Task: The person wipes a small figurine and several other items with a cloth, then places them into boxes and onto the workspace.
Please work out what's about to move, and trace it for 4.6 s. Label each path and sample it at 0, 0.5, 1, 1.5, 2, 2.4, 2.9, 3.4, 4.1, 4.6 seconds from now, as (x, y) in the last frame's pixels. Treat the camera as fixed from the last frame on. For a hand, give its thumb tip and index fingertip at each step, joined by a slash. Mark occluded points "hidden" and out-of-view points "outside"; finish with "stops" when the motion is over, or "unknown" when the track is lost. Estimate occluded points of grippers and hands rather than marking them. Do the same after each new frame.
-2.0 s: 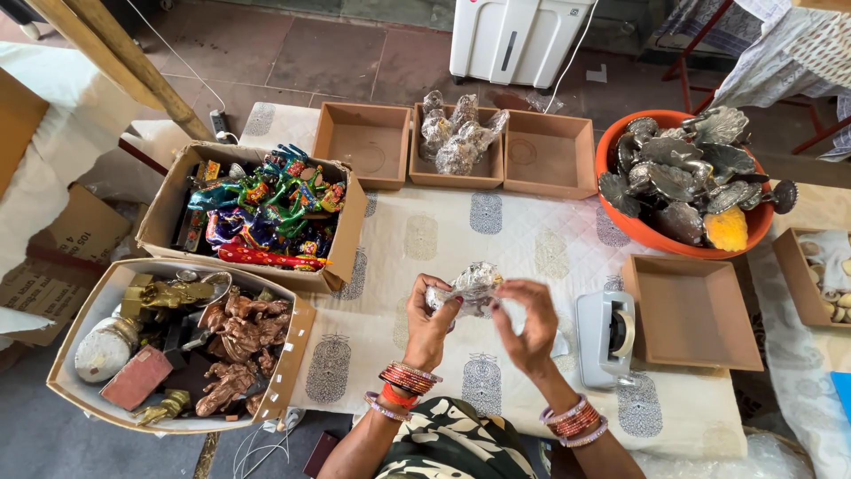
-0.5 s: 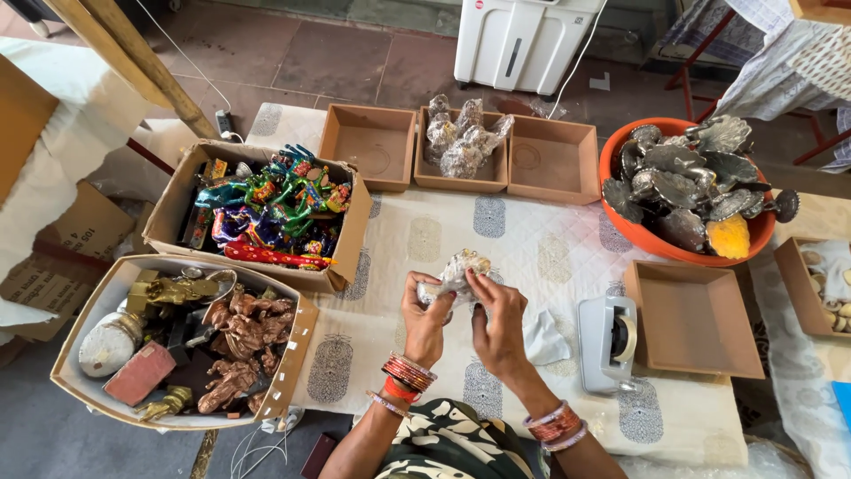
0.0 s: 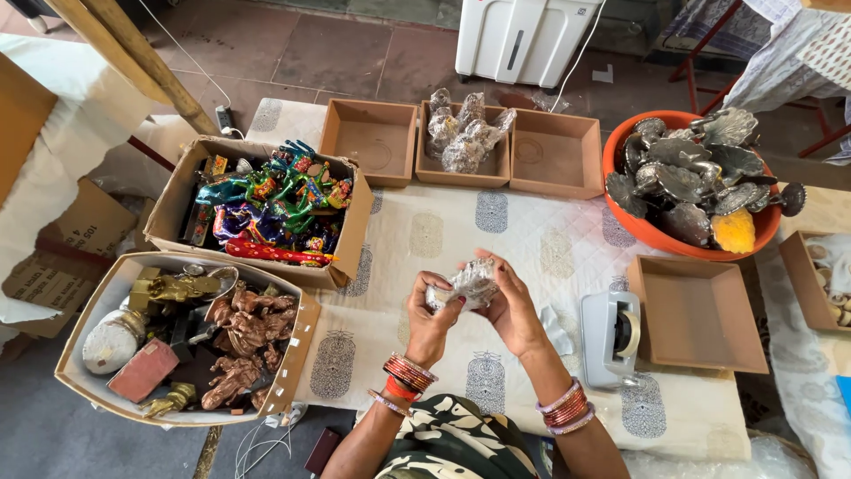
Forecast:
plastic-wrapped silver figurine: (468, 283) (470, 286) (464, 296) (467, 282) (448, 274) (451, 269) (456, 260) (448, 264) (452, 272) (460, 276)
left hand: (460, 301)/(444, 288) (464, 300)/(449, 275) (468, 317)/(452, 287) (473, 311)/(469, 309) (456, 296)/(438, 303) (464, 292)/(455, 300) (466, 278)/(472, 270) (458, 282)/(470, 280) (463, 290)/(463, 273) (456, 295)/(461, 264)
right hand: (501, 268)/(481, 252) (483, 282)/(486, 266) (463, 301)/(457, 281) (464, 278)/(460, 248) (482, 307)/(482, 288) (493, 305)/(489, 295) (487, 304)/(484, 290) (478, 316)/(473, 306) (471, 313)/(467, 304) (478, 320)/(476, 312)

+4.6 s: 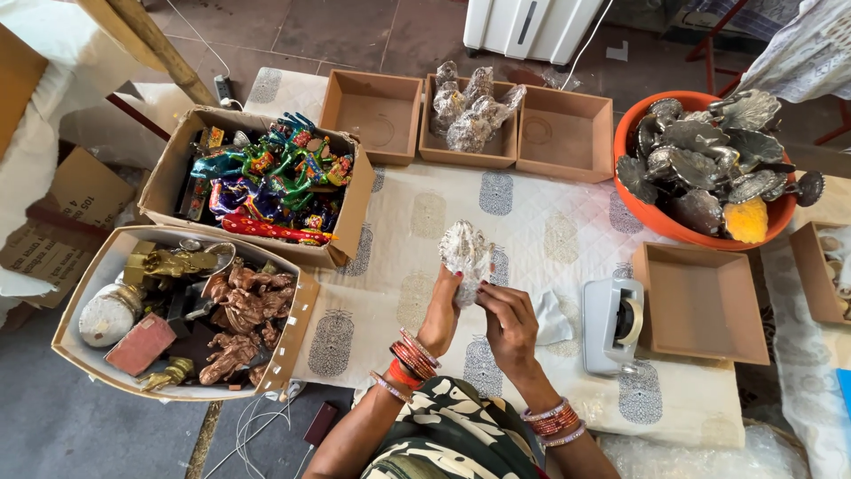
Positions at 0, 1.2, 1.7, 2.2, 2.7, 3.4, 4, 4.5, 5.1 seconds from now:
plastic-wrapped silver figurine: (465, 255) (464, 255) (466, 256) (471, 259) (476, 268) (474, 270) (487, 270) (478, 262) (465, 264)
left hand: (460, 274)/(466, 243) (476, 284)/(471, 267) (471, 283)/(467, 273) (480, 290)/(474, 272) (478, 298)/(479, 275) (474, 291)/(476, 280) (460, 307)/(457, 307) (476, 300)/(480, 274) (474, 293)/(471, 275)
right hand: (482, 301)/(480, 293) (476, 317)/(474, 305) (462, 281)/(473, 269) (476, 274)/(481, 269) (476, 278)/(496, 262) (494, 294)/(501, 280) (493, 307)/(504, 288) (486, 340)/(509, 298) (483, 306)/(487, 301)

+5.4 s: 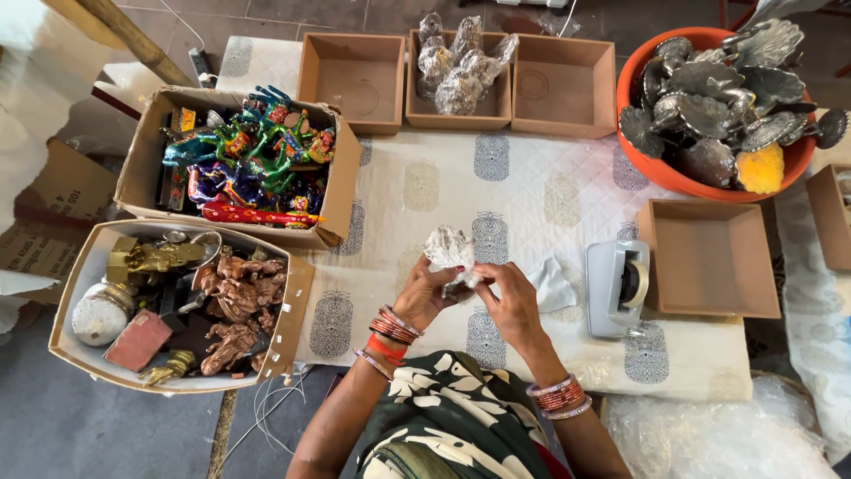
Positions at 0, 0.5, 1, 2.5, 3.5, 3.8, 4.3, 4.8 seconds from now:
plastic-wrapped silver figurine: (451, 253) (451, 257) (447, 259) (461, 217) (417, 65) (424, 63) (431, 85) (428, 76)
left hand: (453, 271)/(447, 251) (466, 281)/(474, 255) (452, 257)/(469, 252) (457, 238)/(455, 219) (422, 84)/(419, 78) (427, 80)/(420, 73) (431, 103)/(425, 91) (429, 105)/(425, 87)
right hand: (472, 284)/(478, 267) (479, 298)/(486, 295) (457, 301)/(468, 270) (487, 222)/(473, 221) (464, 90)/(470, 44) (475, 101)/(456, 77) (471, 97)/(458, 74) (441, 80)/(431, 61)

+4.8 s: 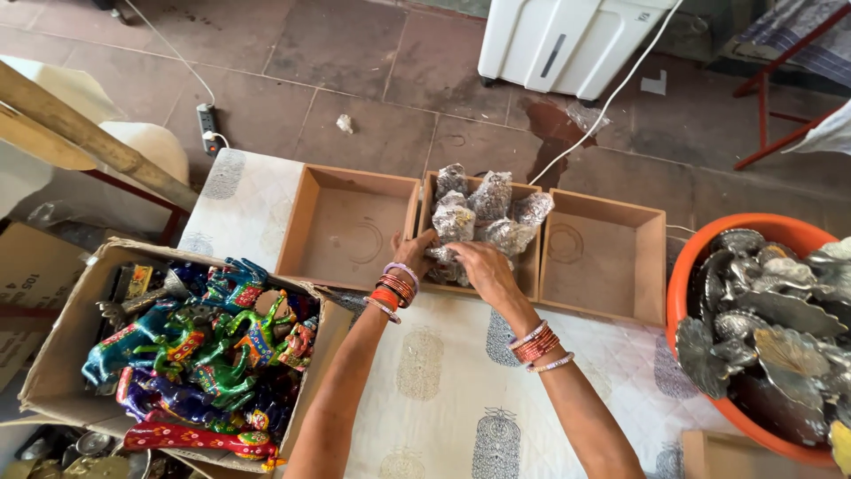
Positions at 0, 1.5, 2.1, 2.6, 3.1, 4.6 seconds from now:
plastic-wrapped silver figurine: (441, 258) (425, 294) stops
left hand: (438, 261)/(436, 241) (409, 457)/(407, 427) outside outside outside outside
right hand: (456, 258)/(446, 241) (458, 291)/(451, 262) outside outside outside outside

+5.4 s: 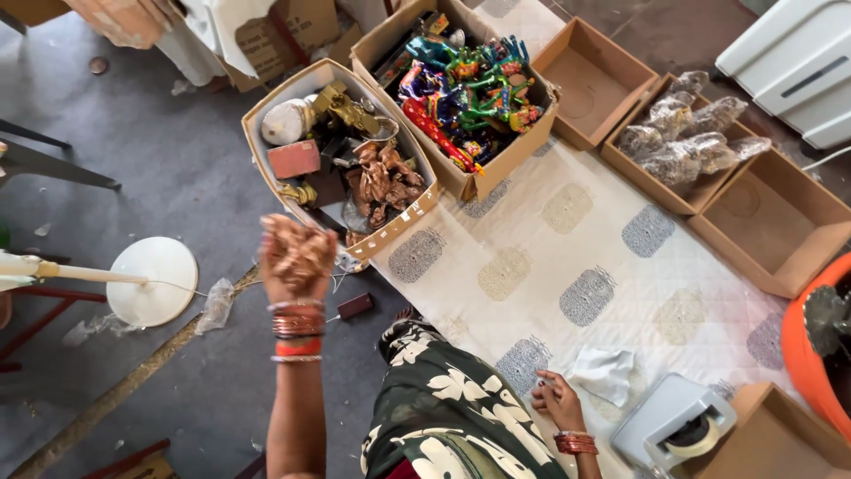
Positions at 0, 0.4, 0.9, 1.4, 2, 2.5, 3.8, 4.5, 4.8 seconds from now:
copper figurine: (298, 250) (439, 297) (483, 259) (461, 234) (461, 234) (461, 234) (461, 234) (449, 239) (466, 257)
rectangular copper relief idol: (362, 243) (362, 243) (362, 243) (362, 243) (362, 243) (362, 243) (446, 263) (525, 285) (525, 285)
white wiping cloth: (601, 374) (616, 362) (610, 374) (591, 379) (583, 375) (581, 379) (580, 383) (569, 383) (573, 384)
left hand: (267, 235)/(284, 224) (428, 266)/(442, 273) (486, 281)/(486, 257) (360, 190)/(371, 177) (342, 229)/(362, 212) (325, 243)/(358, 229) (440, 242)/(459, 223) (465, 259)/(490, 229) (466, 275)/(474, 249)
right hand: (541, 383)/(538, 370) (587, 346)/(618, 341) (588, 375)/(600, 360) (559, 381)/(580, 362) (553, 378)/(569, 359) (551, 381)/(568, 363) (549, 384)/(564, 364) (538, 391)/(551, 369) (540, 392)/(555, 369)

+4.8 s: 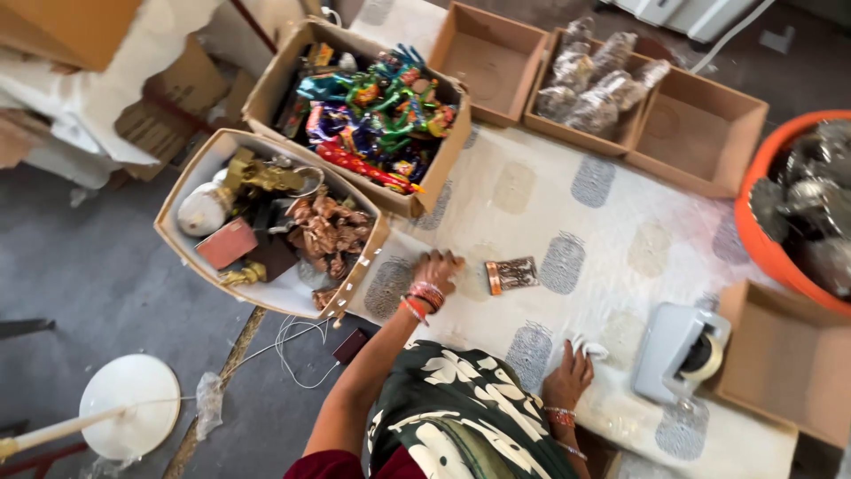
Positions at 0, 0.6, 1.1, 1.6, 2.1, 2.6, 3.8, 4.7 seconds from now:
copper figurine: (445, 267) (297, 260) (308, 273) stops
rectangular copper relief idol: (512, 274) (512, 274) (512, 274) (512, 274) (511, 268) (499, 290) (542, 271) (549, 272)
white wiping cloth: (589, 349) (587, 348) (588, 352) (578, 354) (570, 349) (554, 353) (533, 292) (531, 299)
left hand: (452, 286)/(450, 258) (305, 289)/(291, 252) (300, 310)/(302, 268) (447, 273)/(449, 255) (498, 281)/(505, 246) (493, 298)/(487, 288) (523, 260)/(556, 278) (526, 252)/(566, 272)
right hand: (562, 367)/(567, 340) (562, 369)/(568, 341) (561, 370)/(567, 342) (569, 369)/(602, 354) (570, 364)/(605, 363) (562, 353)/(576, 352) (534, 313)/(535, 297) (534, 309)/(528, 294)

